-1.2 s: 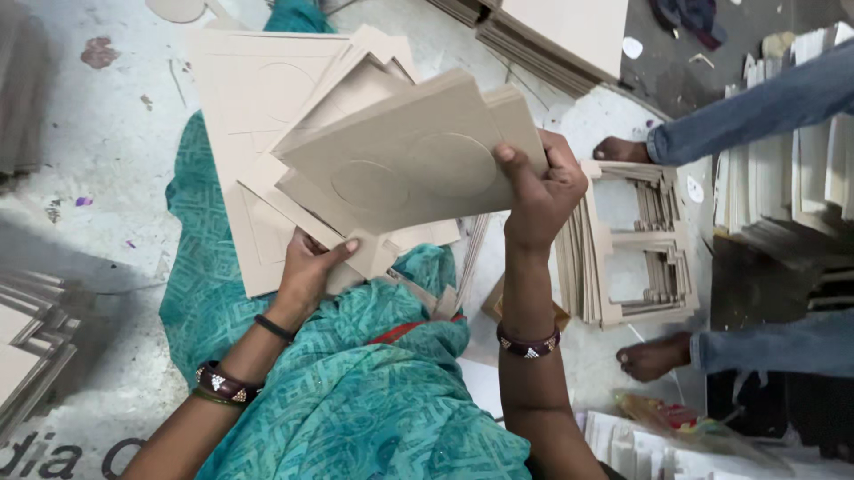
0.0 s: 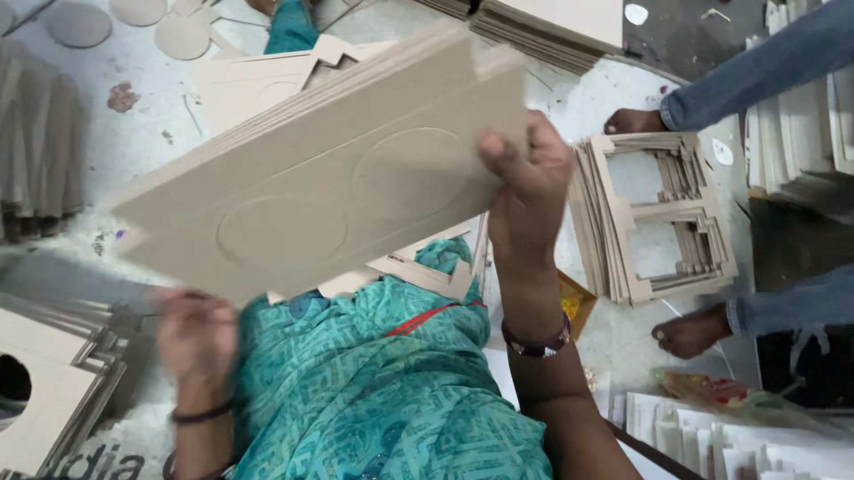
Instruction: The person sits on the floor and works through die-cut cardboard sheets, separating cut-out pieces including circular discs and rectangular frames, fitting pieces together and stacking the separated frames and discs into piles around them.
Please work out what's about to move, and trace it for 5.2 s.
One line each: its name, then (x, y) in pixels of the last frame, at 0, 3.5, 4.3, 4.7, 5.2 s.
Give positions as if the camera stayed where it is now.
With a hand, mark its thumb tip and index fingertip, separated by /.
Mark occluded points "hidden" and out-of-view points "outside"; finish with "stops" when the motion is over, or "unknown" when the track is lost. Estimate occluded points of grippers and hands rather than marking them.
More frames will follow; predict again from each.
bunch of notched cardboard panels with two circles: (334, 180) hidden (387, 202) (356, 204) (351, 219)
bunch of cardboard offcut frames: (394, 247) (670, 210) stops
bunch of cardboard discs: hidden hidden (395, 182) (350, 186) (354, 219)
bunch of cardboard discs: hidden hidden (395, 259) (376, 263) (373, 275)
right hand: (480, 143)/(482, 127) (678, 195)/(673, 193) (449, 170)/(432, 155) (397, 158)/(377, 140) (404, 173)/(367, 162)

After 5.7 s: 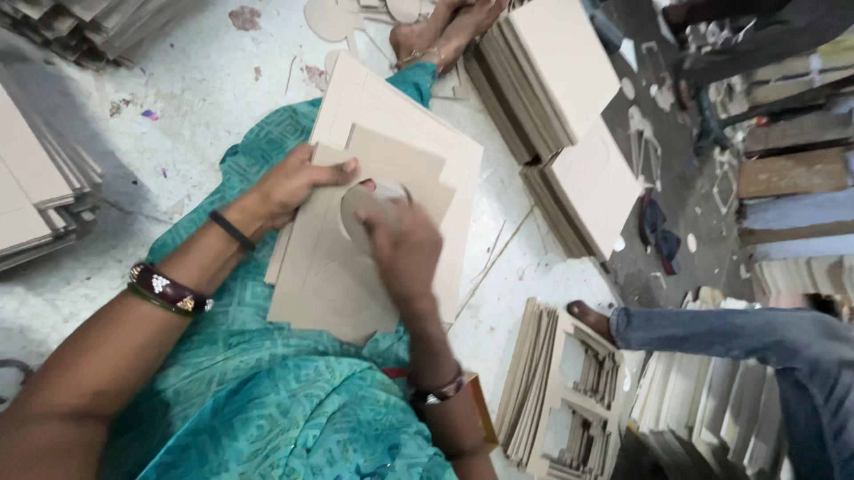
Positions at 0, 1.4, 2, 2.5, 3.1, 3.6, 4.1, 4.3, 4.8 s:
bunch of notched cardboard panels with two circles: (358, 237) (357, 239) (361, 234) (362, 229) hidden (279, 301) stops
loose cardboard discs: hidden hidden hidden hidden (388, 259) (382, 264) (382, 274) (359, 257) (345, 267)
left hand: (352, 171)/(365, 163) (316, 274)/(337, 259) (328, 250)/(336, 245) (336, 227)/(338, 213) outside unknown
right hand: (364, 218)/(379, 215) (381, 290)/(368, 279) (329, 284)/(341, 273) (464, 144)/(446, 149) (410, 267)/(408, 262) (404, 277)/(401, 272) (386, 302)/(416, 256) (357, 306)/(383, 232) (350, 296)/(359, 246)

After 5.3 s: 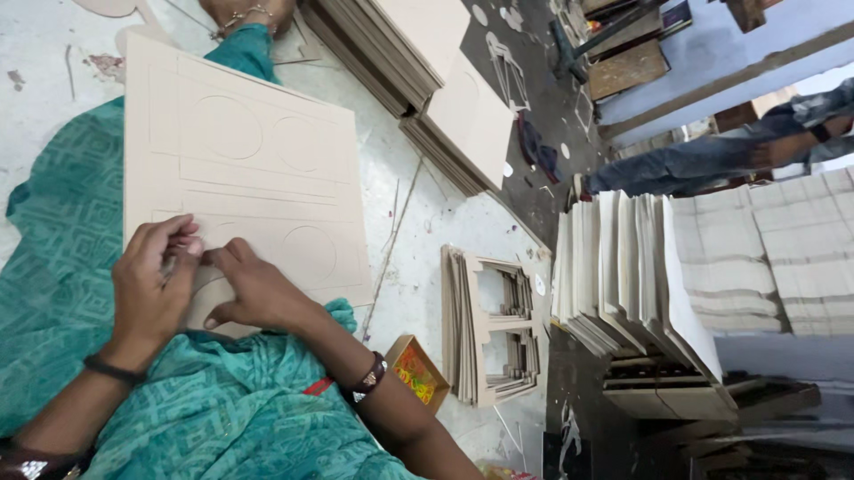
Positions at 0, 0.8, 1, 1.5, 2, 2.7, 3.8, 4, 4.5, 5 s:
bunch of die-cut cardboard sheets with outer frame: (243, 187) (257, 197) (247, 194) (238, 200) (216, 215) (254, 194) (318, 220) (297, 240) (258, 290) (246, 276)
left hand: (193, 244)/(189, 220) (135, 227)/(111, 207) (154, 229)/(116, 201) (114, 227)/(88, 189) (96, 233)/(47, 196) (88, 135)/(69, 90) (205, 192)/(205, 149) (172, 208)/(163, 163) (119, 277)/(116, 227) (128, 252)/(127, 196)
right hand: (210, 326)/(205, 261) (405, 114)/(401, 112) (345, 198)/(356, 204) (339, 232)/(351, 224) (327, 224)/(343, 223) (413, 239)/(401, 238) (521, 227)/(506, 220) (530, 228)/(502, 228) (494, 197)/(471, 226) (480, 191)/(463, 219)

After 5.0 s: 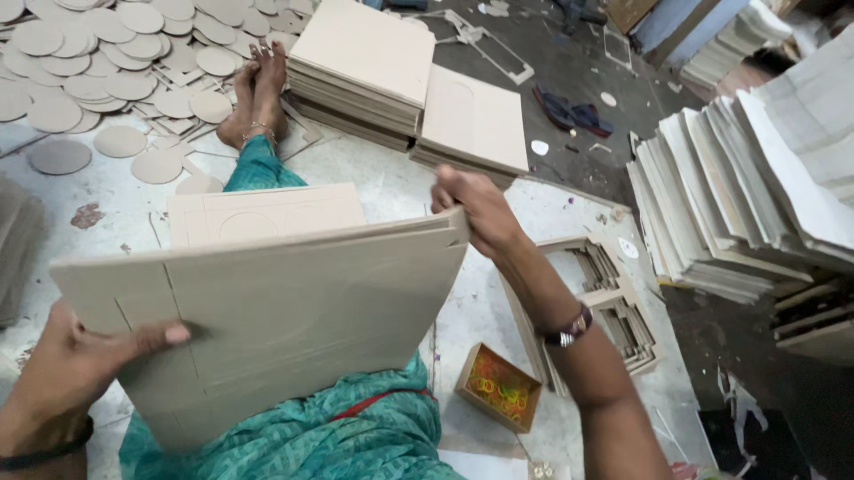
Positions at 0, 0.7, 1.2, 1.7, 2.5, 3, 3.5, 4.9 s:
bunch of die-cut cardboard sheets with outer frame: (274, 327) (266, 379) (285, 282) (268, 304) (243, 317) (264, 322) (259, 297) (290, 321)
left hand: (184, 336)/(177, 296) (111, 444)/(120, 418) (148, 246)/(165, 255) (131, 195)/(170, 216) (153, 257)/(210, 258) (156, 279)/(217, 251) (180, 238)/(213, 235) (276, 274)/(281, 248)
right hand: (448, 177)/(450, 209) (474, 256)/(474, 288) (290, 184)/(299, 161) (220, 239)/(265, 233) (231, 231)/(276, 235) (220, 234)/(238, 221) (240, 271)/(262, 214) (334, 289)/(339, 257)

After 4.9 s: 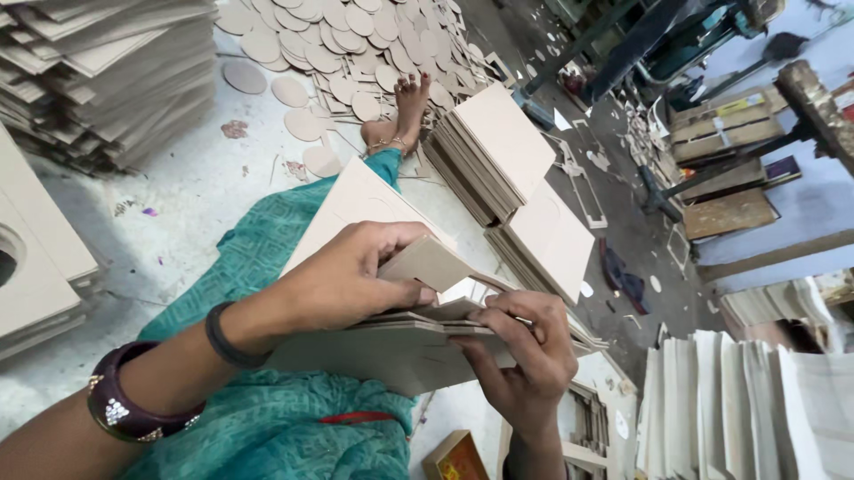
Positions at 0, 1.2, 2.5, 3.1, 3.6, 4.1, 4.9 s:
bunch of die-cut cardboard sheets with outer frame: (414, 340) (414, 334) (390, 283) (393, 297) (354, 286) (326, 284) (387, 268)
bunch of notched cardboard panels with two circles: hidden hidden (410, 250) (426, 283) (401, 303) (573, 265) (379, 330)
left hand: (431, 299)/(441, 280) (387, 298)/(412, 277) (299, 202)/(308, 211) (313, 201)/(310, 220) (273, 195)/(261, 219) (238, 209)/(221, 226) (342, 311)/(351, 304)
right hand: (455, 335)/(482, 315) (464, 306)/(487, 274) (380, 225)/(393, 199) (384, 273)/(373, 249) (380, 300)/(375, 300) (627, 292)/(624, 277) (400, 341)/(412, 331)

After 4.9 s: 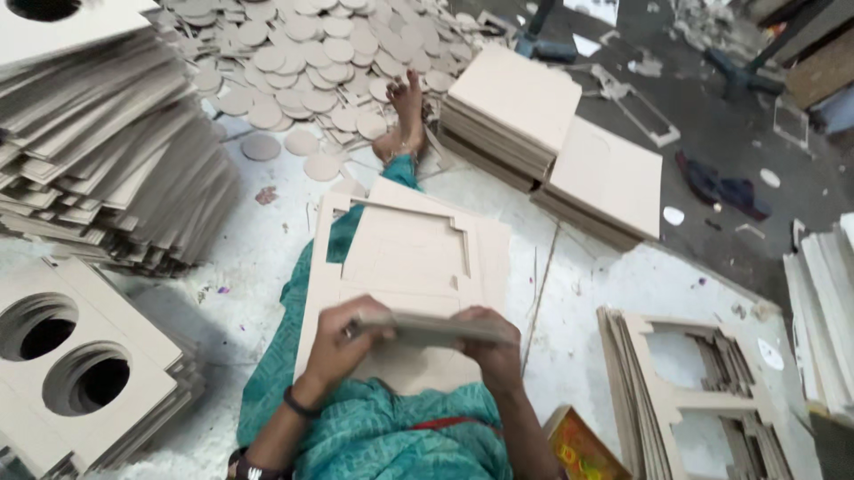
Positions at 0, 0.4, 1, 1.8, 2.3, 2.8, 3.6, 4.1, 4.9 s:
bunch of notched cardboard panels with two circles: (430, 333) (444, 357) (416, 330) (422, 350) (407, 341) (409, 338) (421, 355) (389, 345) (422, 336)
left hand: (388, 326)/(393, 318) (407, 372)/(402, 357) (396, 319)/(392, 307) (389, 364)/(399, 336) (379, 345)/(388, 315) (388, 341)/(392, 319) (387, 374)/(403, 350) (355, 350)/(374, 317) (406, 313)/(394, 290)
right hand: (456, 336)/(465, 324) (467, 366)/(475, 355) (434, 318)/(451, 293) (460, 362)/(457, 328) (453, 346)/(449, 322) (449, 330)/(445, 318) (464, 348)/(450, 317) (437, 327)/(428, 302) (460, 330)/(457, 319)

